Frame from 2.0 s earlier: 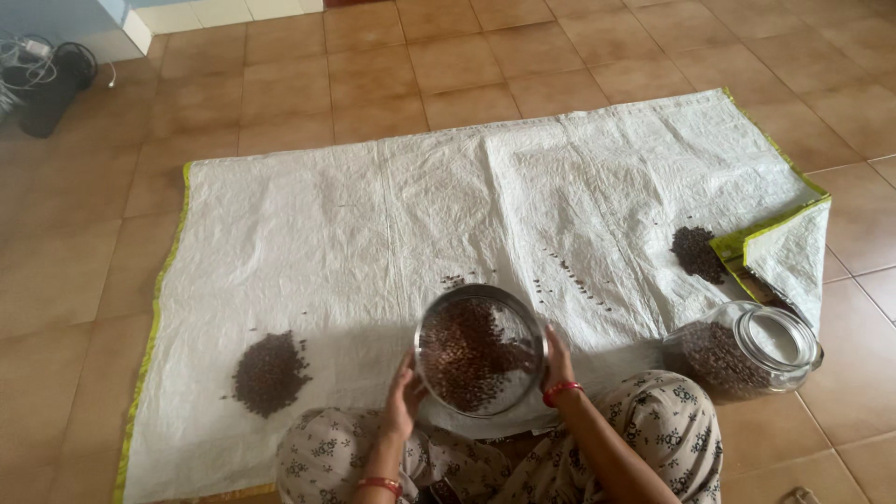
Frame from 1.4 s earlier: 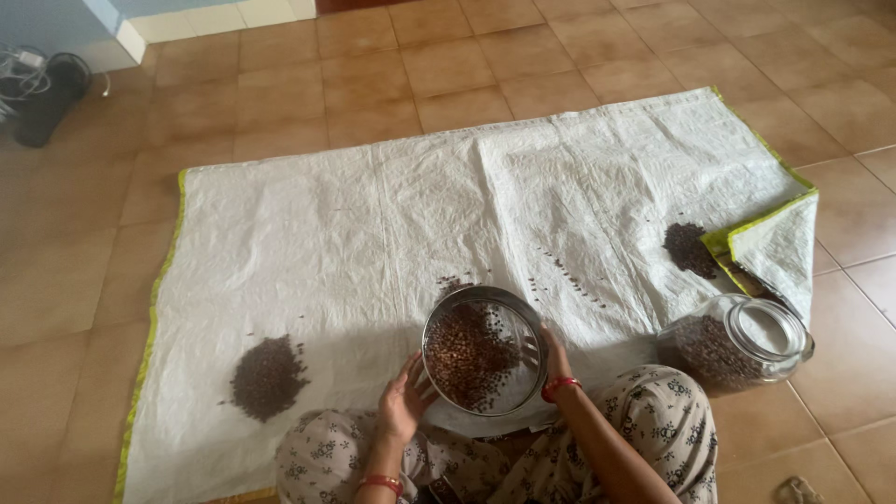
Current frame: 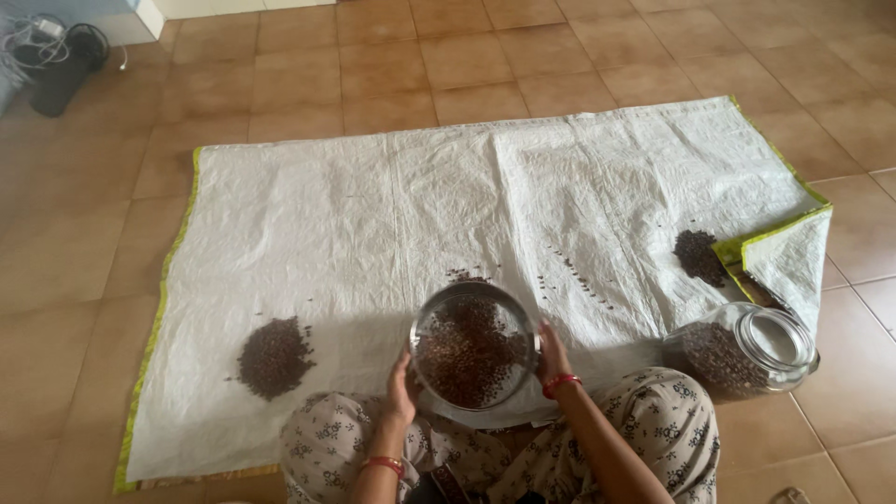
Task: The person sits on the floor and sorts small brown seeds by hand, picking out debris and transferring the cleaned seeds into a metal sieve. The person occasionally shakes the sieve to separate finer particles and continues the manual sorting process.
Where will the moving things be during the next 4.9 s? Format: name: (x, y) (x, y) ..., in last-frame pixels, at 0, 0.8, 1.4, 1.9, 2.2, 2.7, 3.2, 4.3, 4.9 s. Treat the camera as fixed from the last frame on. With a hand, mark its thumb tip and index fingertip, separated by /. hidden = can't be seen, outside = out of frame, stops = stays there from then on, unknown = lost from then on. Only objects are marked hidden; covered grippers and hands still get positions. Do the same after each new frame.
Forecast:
round metal sieve with brown seeds: (473, 346) (468, 346) (446, 344) (442, 340) (482, 341) (486, 341) (488, 342) (463, 354) (475, 393)
left hand: (409, 354)/(410, 345) (399, 347)/(397, 350) (372, 346)/(394, 337) (371, 344)/(392, 331) (408, 347)/(423, 339) (415, 348)/(427, 336) (415, 350)/(428, 335) (388, 344)/(403, 325) (412, 381)/(409, 346)
right hand: (543, 320)/(533, 327) (539, 317)/(514, 330) (527, 322)/(503, 325) (520, 321)/(499, 326) (542, 314)/(525, 324) (549, 319)/(535, 325) (553, 318)/(539, 322) (516, 340)/(525, 332) (533, 361)/(528, 365)

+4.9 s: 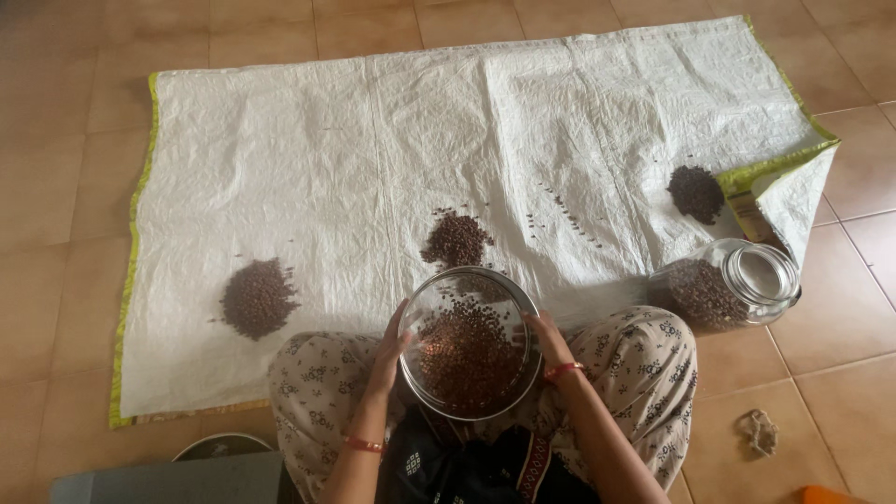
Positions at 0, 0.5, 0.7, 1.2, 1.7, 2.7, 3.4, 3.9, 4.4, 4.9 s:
left hand: (407, 332)/(404, 297) (428, 341)/(429, 301) stops
right hand: (529, 313)/(523, 316) (527, 303)/(543, 287) (502, 314)/(500, 312) (485, 354)/(489, 347) (497, 335)/(498, 335) (498, 330)/(498, 330) (487, 357)/(493, 351) (485, 354)/(484, 347) (564, 289)/(573, 276) (496, 338)/(492, 316)

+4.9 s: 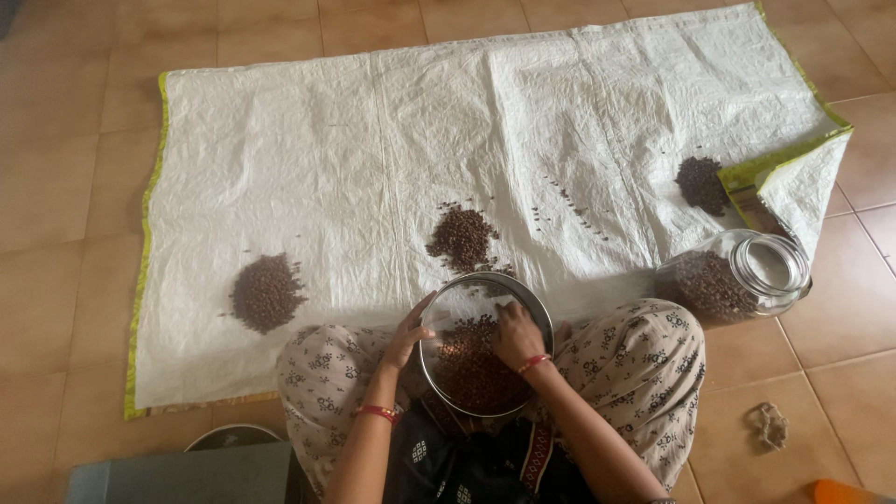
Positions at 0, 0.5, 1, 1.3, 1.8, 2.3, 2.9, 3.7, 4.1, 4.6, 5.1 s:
right hand: (501, 328)/(497, 306) (457, 375)/(435, 362) (521, 308)/(509, 294) (518, 313)/(510, 302) (495, 318)/(496, 314) (487, 323)/(489, 321) (518, 296)/(507, 295) (485, 333)/(472, 331) (484, 324)/(468, 309) (460, 393)/(451, 398) (513, 325)/(513, 310)

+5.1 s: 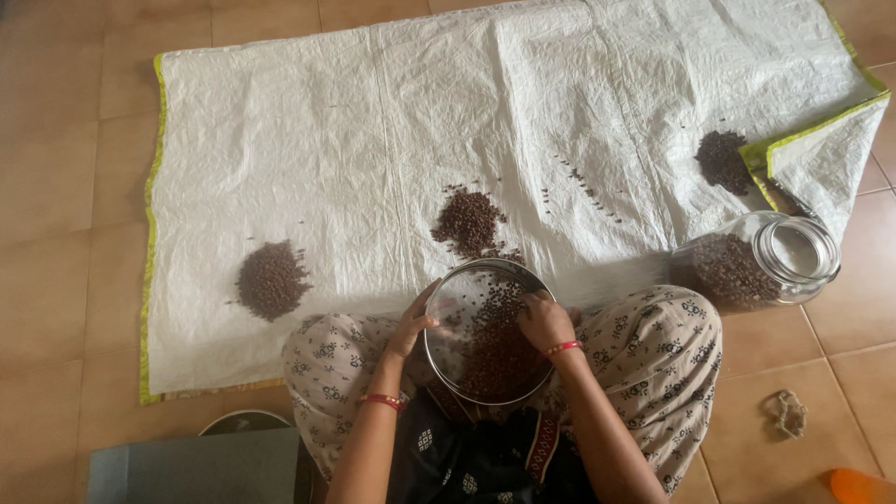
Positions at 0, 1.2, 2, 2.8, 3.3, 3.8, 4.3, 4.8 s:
left hand: (434, 322)/(438, 281) (435, 321)/(439, 281) (437, 323)/(439, 281) (423, 322)/(433, 290) (417, 304)/(428, 301) (425, 294)/(445, 285) (427, 302)/(443, 288) (427, 303)/(443, 288)
right hand: (522, 313)/(522, 297) (494, 348)/(491, 338) (486, 347)/(467, 337) (572, 273)/(573, 261) (548, 285)/(530, 268) (537, 296)/(537, 290) (550, 282)/(549, 271) (467, 376)/(439, 370)

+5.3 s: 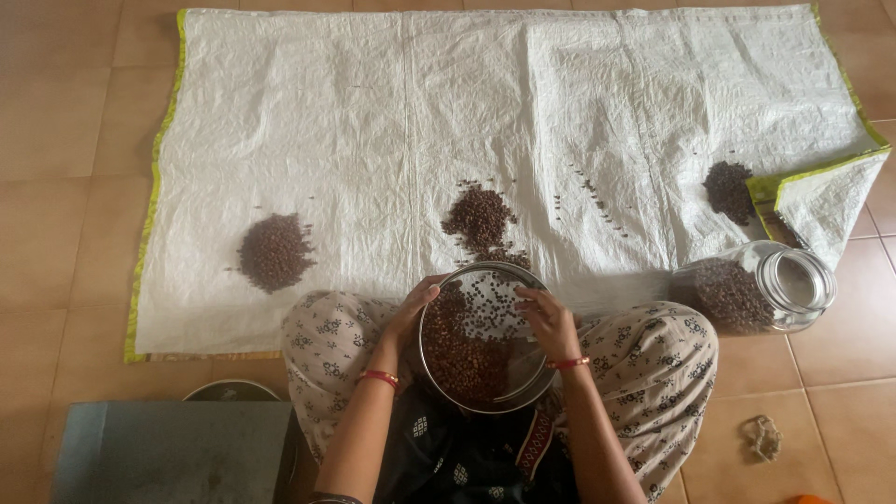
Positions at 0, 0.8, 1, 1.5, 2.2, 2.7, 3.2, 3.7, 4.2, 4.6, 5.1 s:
right hand: (529, 309)/(520, 294) (499, 334)/(490, 314) (529, 322)/(520, 299) (504, 372)/(488, 366) (501, 371)/(493, 372) (482, 368)/(482, 365) (486, 364)/(491, 362) (496, 356)/(500, 353) (501, 348)/(506, 350) (591, 276)/(595, 271) (491, 365)/(484, 366)

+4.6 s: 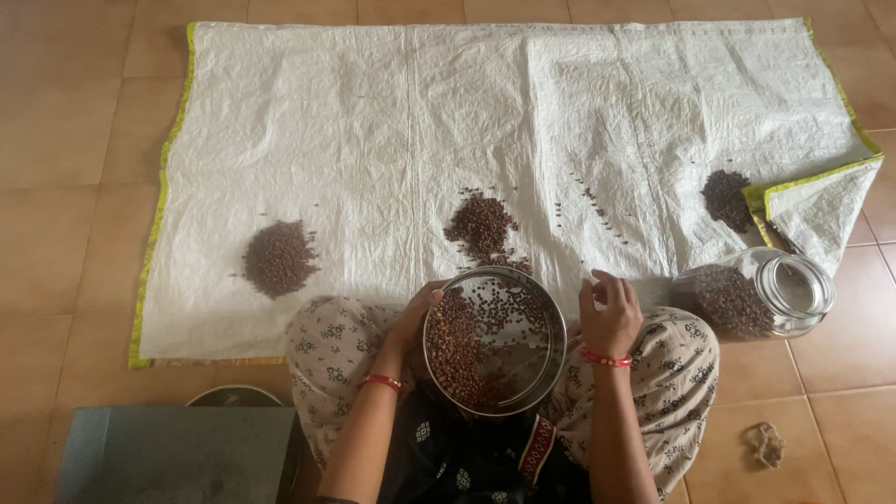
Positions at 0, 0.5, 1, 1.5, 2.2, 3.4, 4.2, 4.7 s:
right hand: (588, 280)/(591, 275) (490, 368)/(483, 370) (498, 336)/(491, 315) (525, 387)/(510, 394) (505, 371)/(501, 365) (487, 357)/(485, 349) (477, 355)/(482, 347) (480, 360)/(481, 357)

